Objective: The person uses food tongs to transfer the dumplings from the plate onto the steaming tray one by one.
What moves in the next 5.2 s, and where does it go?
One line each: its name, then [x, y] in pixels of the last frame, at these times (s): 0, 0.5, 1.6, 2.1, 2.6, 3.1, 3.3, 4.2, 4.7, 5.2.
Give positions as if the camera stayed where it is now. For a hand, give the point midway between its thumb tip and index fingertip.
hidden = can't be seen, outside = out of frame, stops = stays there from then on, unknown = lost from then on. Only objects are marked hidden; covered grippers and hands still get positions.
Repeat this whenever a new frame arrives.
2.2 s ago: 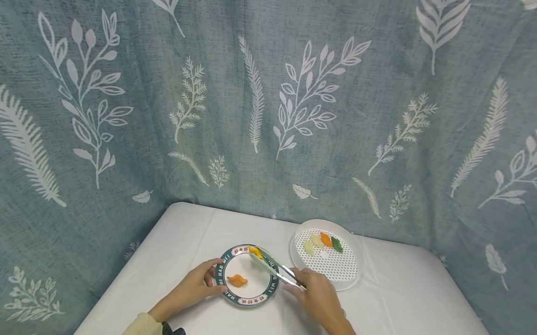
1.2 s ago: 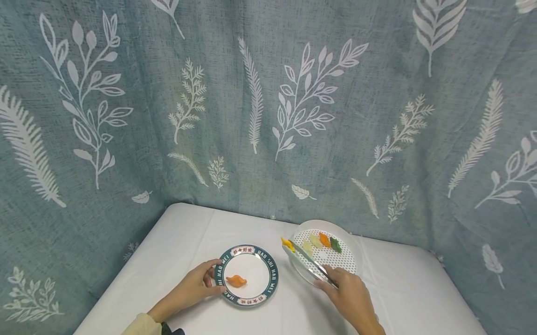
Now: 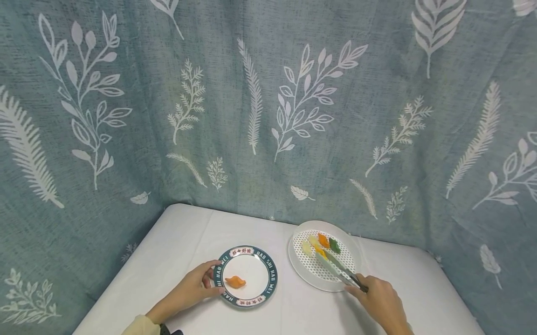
metal food tongs with pale green tips: [341, 270] [340, 269] [330, 265] [312, 274] [294, 284] [278, 294] [274, 294] [260, 294] [260, 294] [269, 288]
orange dumpling: [236, 282] [236, 282] [236, 282] [236, 282] [236, 282] [236, 282] [236, 282] [236, 282] [236, 280] [244, 273]
right hand: [354, 279] [354, 277] [342, 273] [326, 280] [308, 288] [293, 297] [289, 297] [276, 296] [277, 296] [283, 292]

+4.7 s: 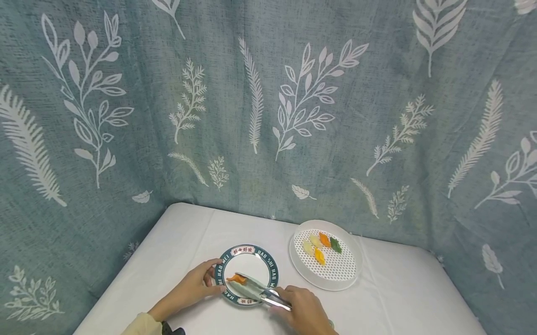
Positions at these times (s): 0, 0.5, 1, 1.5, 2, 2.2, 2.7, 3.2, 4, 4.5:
metal food tongs with pale green tips: [261, 292] [270, 287] [282, 280] [303, 271] [327, 269] [336, 269] [351, 270] [351, 267] [349, 264] [348, 263]
orange dumpling: [237, 278] [245, 272] [257, 263] [278, 253] [306, 248] [317, 248] [333, 249] [334, 250] [329, 254] [330, 254]
right hand: [278, 295] [284, 291] [295, 284] [313, 277] [339, 274] [348, 275] [362, 277] [363, 275] [362, 271] [358, 269]

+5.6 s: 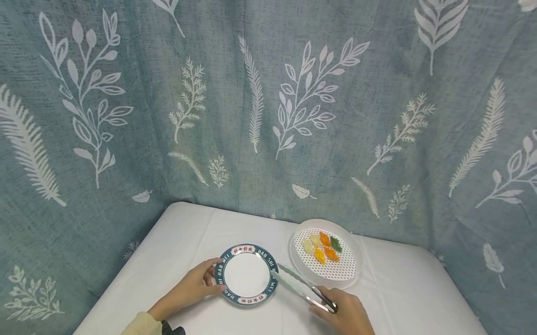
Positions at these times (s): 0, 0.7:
metal food tongs with pale green tips: [303, 288] [294, 298]
right hand: [318, 293] [308, 300]

